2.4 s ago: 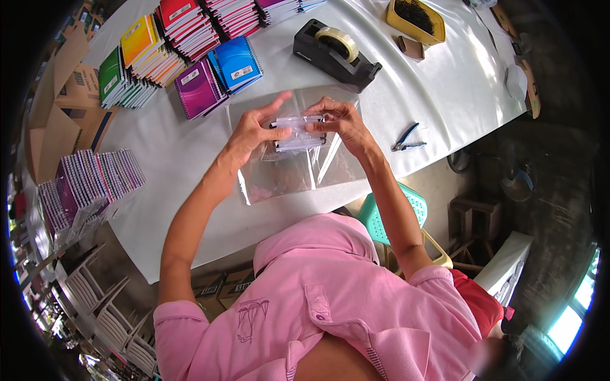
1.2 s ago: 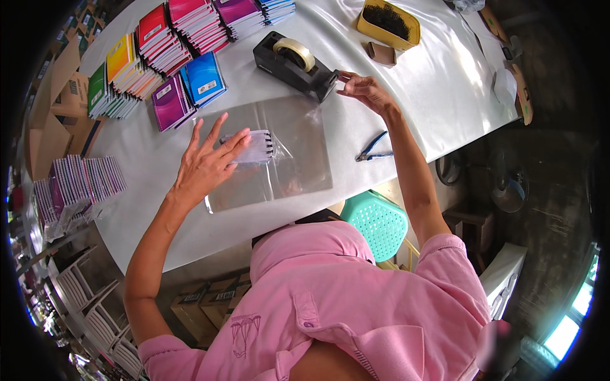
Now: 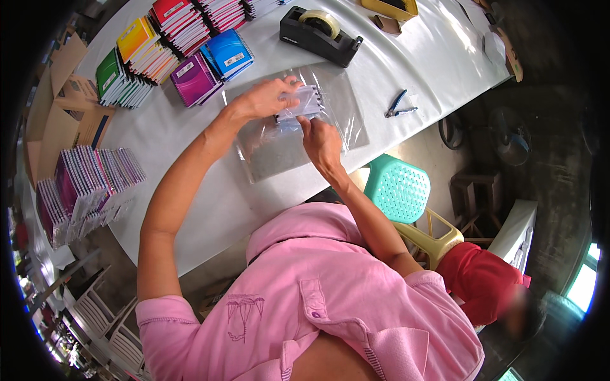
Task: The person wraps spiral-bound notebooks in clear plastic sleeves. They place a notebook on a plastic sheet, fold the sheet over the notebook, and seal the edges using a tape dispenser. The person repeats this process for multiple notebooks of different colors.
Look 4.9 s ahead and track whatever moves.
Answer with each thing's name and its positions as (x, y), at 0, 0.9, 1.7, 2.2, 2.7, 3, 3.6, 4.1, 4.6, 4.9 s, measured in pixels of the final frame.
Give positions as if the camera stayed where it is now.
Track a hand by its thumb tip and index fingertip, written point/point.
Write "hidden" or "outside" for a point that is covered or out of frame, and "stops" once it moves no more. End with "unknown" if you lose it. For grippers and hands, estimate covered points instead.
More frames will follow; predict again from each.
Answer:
plastic-wrapped bundle of spiral notebooks: (299, 106) (285, 113) stops
left hand: (295, 108)/(299, 87) (282, 113)/(246, 75) (278, 126)/(284, 113) (269, 147)/(265, 124) (277, 136)/(278, 114) (277, 133)/(278, 109) (278, 135)/(272, 109) (276, 132)/(275, 114) (279, 131)/(276, 109) (281, 138)/(279, 106)
right hand: (299, 118)/(303, 129) (304, 130)/(294, 89) (313, 115)/(320, 89) (349, 110)/(343, 93) (304, 129)/(297, 111) (303, 130)/(295, 106) (331, 108)/(325, 87) (306, 134)/(299, 111) (297, 127)/(295, 112) (307, 141)/(300, 123)

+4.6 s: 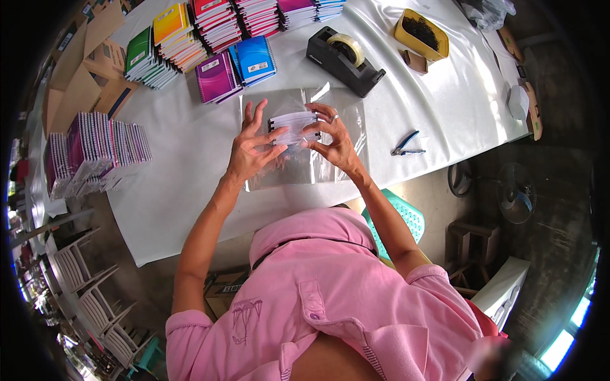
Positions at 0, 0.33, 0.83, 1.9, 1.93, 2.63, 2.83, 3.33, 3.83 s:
left hand: (283, 147)/(285, 126) (285, 154)/(288, 123) (287, 148)/(293, 130) (289, 130)/(292, 103) (287, 131)/(294, 106) (282, 151)/(301, 127) (276, 153)/(296, 128) (279, 149)/(301, 124) (283, 151)/(302, 127)
right hand: (301, 147)/(302, 133) (305, 164)/(301, 146) (311, 155)/(308, 130) (301, 128)/(303, 116) (302, 128)/(302, 117) (374, 73)/(374, 67) (366, 69)/(367, 69) (396, 90)/(401, 88) (305, 150)/(308, 163)

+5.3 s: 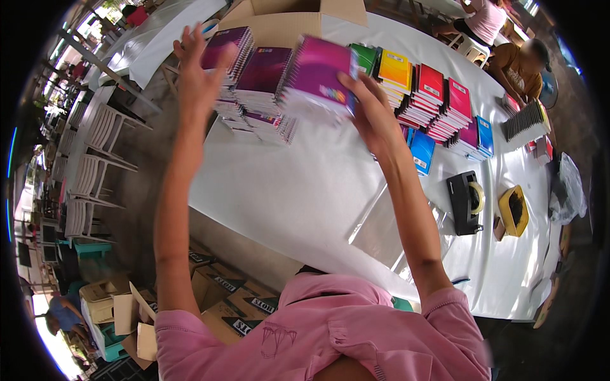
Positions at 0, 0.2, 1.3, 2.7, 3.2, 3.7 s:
plastic-wrapped bundle of spiral notebooks: (319, 78) (268, 57) stops
blue spiral notebook: (484, 135) (484, 135) (488, 132) (368, 148) (419, 152) (423, 157)
purple spiral notebook: (389, 141) (389, 141) (389, 141) (394, 140) (395, 144) (394, 158)
pink spiral notebook: (459, 101) (459, 101) (459, 101) (459, 101) (462, 97) (403, 139)
left hand: (239, 55)/(206, 29) (218, 40)/(210, 31) (438, 143)/(438, 153) (346, 130)/(360, 142) (389, 129)/(394, 130) (389, 126)/(395, 133)
right hand: (344, 81)/(350, 75) (283, 54)/(302, 52) (479, 160)/(477, 148) (399, 146)/(403, 150) (466, 104)/(476, 111) (419, 103)/(416, 90)

